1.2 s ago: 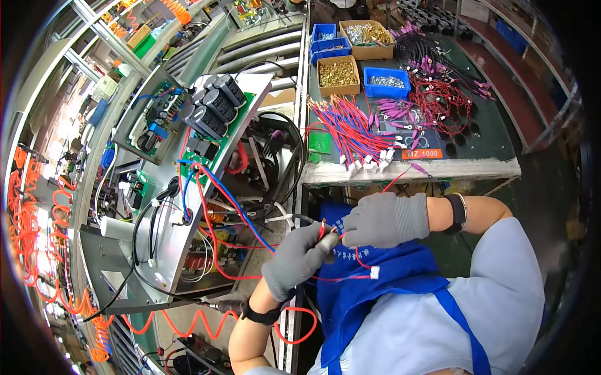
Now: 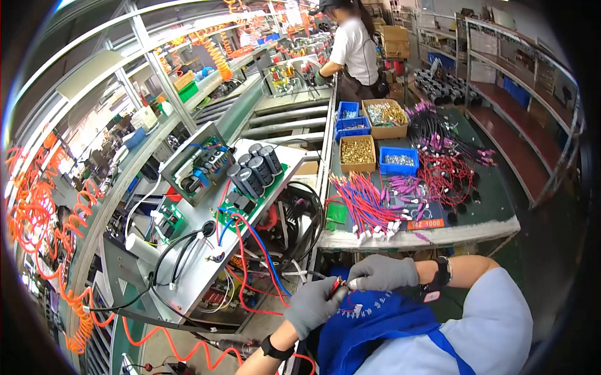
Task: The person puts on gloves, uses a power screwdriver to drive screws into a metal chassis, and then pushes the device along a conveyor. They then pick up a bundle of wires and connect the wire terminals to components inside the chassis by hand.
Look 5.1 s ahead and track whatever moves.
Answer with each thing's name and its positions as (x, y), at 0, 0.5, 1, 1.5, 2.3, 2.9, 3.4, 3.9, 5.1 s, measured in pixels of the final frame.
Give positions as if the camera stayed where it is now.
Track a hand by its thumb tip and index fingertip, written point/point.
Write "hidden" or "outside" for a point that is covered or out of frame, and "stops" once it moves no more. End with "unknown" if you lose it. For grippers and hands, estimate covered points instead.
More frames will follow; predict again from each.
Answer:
thin red wire with white connector: (346, 298) (339, 271) (343, 280) (344, 289) (337, 286) (331, 289) (328, 288) (329, 320) hidden
left hand: (345, 290)/(339, 291) (336, 275)/(338, 285) (330, 280)/(330, 289) (340, 292)/(339, 297) (338, 290)/(336, 289) (340, 292)/(335, 290) (333, 288)/(332, 290) (328, 285)/(331, 290) (317, 283)/(326, 278)
right hand: (354, 286)/(351, 285) (346, 293)/(342, 289) (360, 279)/(357, 272) (354, 278)/(347, 275) (345, 285)/(341, 286) (344, 285)/(339, 283) (342, 288)/(332, 278) (343, 285)/(334, 277) (325, 315)/(309, 278)

